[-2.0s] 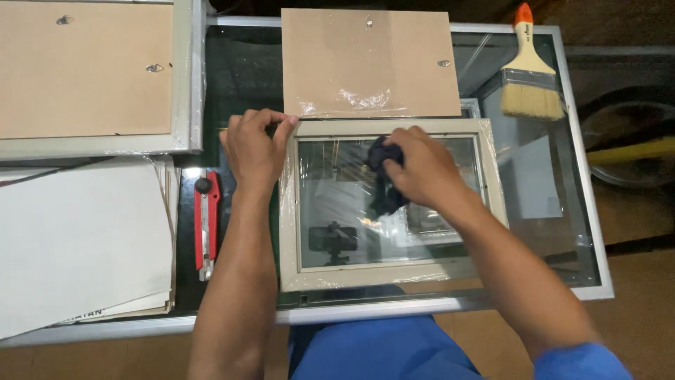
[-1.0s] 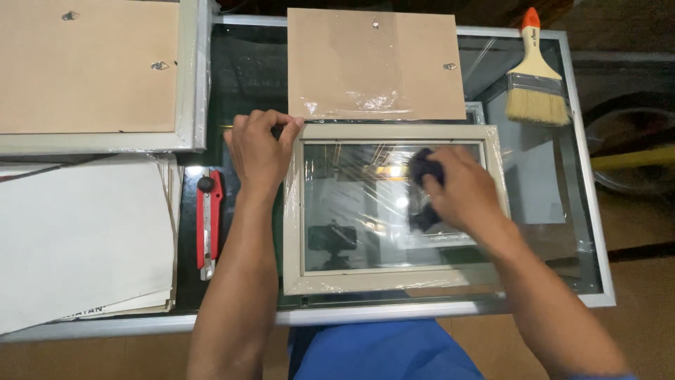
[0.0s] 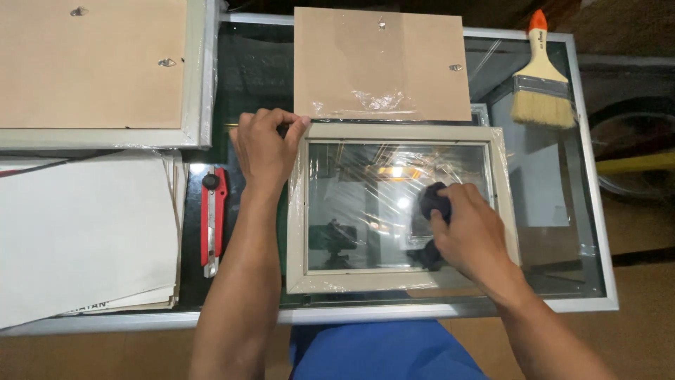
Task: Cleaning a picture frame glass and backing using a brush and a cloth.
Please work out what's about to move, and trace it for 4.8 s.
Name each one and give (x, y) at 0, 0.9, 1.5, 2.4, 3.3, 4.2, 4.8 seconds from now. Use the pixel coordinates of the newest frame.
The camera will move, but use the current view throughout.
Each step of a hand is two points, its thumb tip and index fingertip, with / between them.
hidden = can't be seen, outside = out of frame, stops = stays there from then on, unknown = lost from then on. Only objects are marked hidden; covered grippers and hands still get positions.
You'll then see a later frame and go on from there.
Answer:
dark navy cloth: (435, 215) (372, 210) (423, 221) (378, 194) (338, 223) (324, 191) (408, 212)
right hand: (435, 217)/(441, 198) (376, 211)/(377, 189) (425, 220)/(429, 201) (381, 196)/(386, 176) (341, 224)/(341, 202) (408, 208)/(414, 187) (386, 209)/(390, 188)

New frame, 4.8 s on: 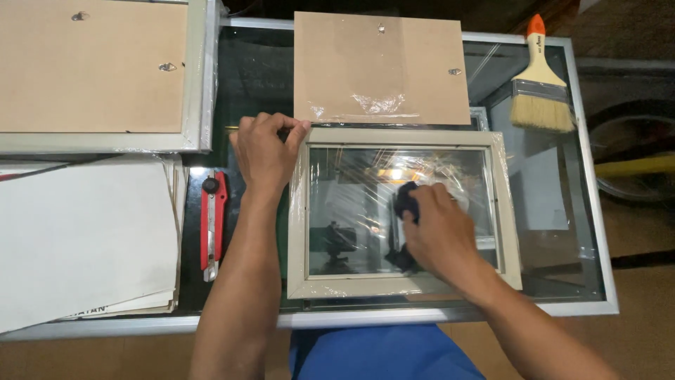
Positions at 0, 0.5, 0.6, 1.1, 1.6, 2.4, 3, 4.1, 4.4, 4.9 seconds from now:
dark navy cloth: (406, 216) (453, 205) (468, 205) (340, 193) (383, 194) (407, 197) (390, 197) (482, 214) (383, 203) (421, 199)
left hand: (304, 128)/(297, 130) (304, 129)/(297, 132) (305, 129)/(296, 130) (305, 129)/(296, 131) (307, 130)/(298, 131) (307, 119)/(297, 120) (390, 180)/(390, 152) (378, 183)/(371, 162) (384, 194)/(381, 173) (416, 184)/(410, 169)
right hand: (384, 214)/(388, 193) (453, 205)/(459, 187) (466, 204)/(477, 186) (343, 198)/(345, 176) (385, 197)/(389, 175) (400, 201)/(398, 172) (394, 191)/(401, 157) (480, 143)/(482, 134) stops

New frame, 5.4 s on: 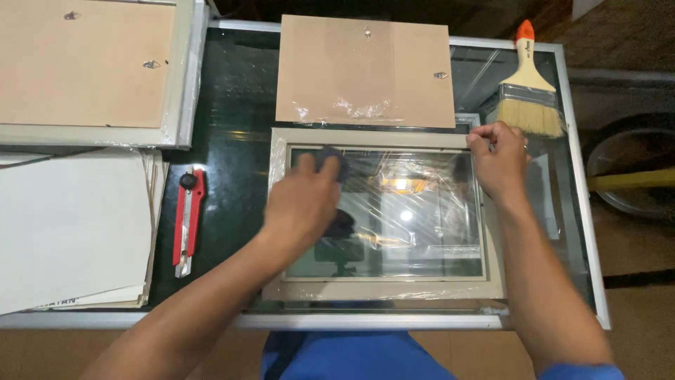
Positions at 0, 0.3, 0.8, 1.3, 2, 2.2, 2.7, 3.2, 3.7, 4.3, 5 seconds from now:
dark navy cloth: (333, 188) (353, 190) (464, 194) (312, 171) (462, 179) (408, 212) (367, 190) (444, 183) (324, 171) (470, 173) (333, 213)
left hand: (337, 191)/(338, 170) (340, 229)/(353, 172) (465, 239)/(468, 190) (313, 200)/(293, 167) (444, 201)/(449, 176) (385, 233)/(401, 203) (358, 217)/(359, 182) (421, 197)/(426, 177) (318, 193)/(305, 167) (455, 192)/(450, 169) (321, 238)/(328, 203)

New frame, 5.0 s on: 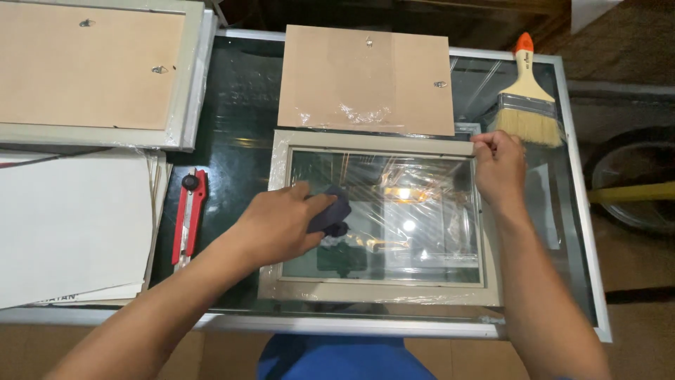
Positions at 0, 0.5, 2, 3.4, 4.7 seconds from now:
dark navy cloth: (331, 212) (474, 181) (470, 269) (306, 189) (394, 167)
left hand: (318, 236)/(326, 202) (455, 197)/(456, 173) (474, 253)/(474, 259) (296, 214)/(286, 201) (386, 189)/(378, 174)

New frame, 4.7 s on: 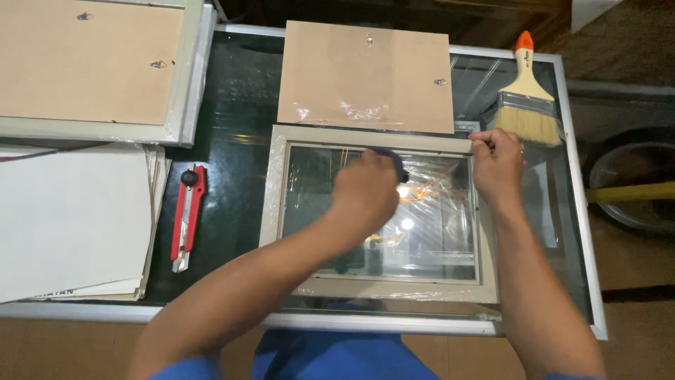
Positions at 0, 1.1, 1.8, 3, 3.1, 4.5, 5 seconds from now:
dark navy cloth: (391, 166) (404, 168) (373, 172) (445, 181) (419, 178) (438, 267) (327, 254)
left hand: (383, 188)/(375, 172) (391, 185)/(387, 170) (363, 195)/(353, 179) (431, 202)/(423, 182) (409, 203)/(400, 181) (408, 271)/(434, 261) (299, 254)/(326, 254)
right hand: (476, 144)/(471, 141) (475, 144)/(469, 141) (471, 144)/(470, 140) (486, 136)/(470, 137) stops

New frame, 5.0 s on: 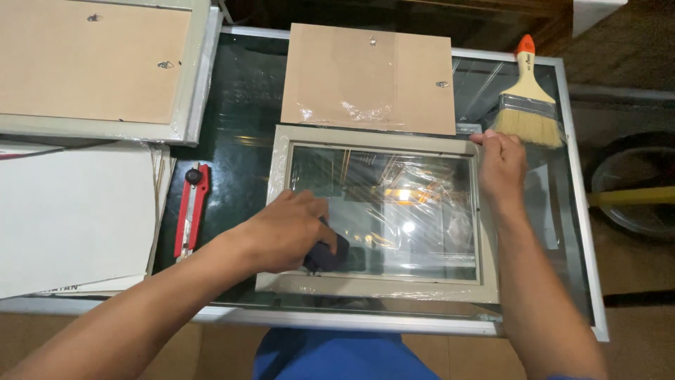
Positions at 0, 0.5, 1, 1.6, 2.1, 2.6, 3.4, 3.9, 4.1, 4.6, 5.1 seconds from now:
dark navy cloth: (327, 251) (473, 221) (318, 187) (471, 182) (315, 161) (414, 163) (472, 203) (379, 263) (301, 256) (440, 199) (320, 171)
left hand: (299, 251)/(326, 251) (443, 224)/(452, 217) (315, 211)/(296, 181) (458, 201)/(455, 181) (313, 185)/(298, 158) (414, 186)/(406, 179) (448, 215)/(451, 200) (371, 256)/(376, 261) (281, 249)/(299, 262) (429, 205)/(428, 198) (328, 192)/(311, 169)

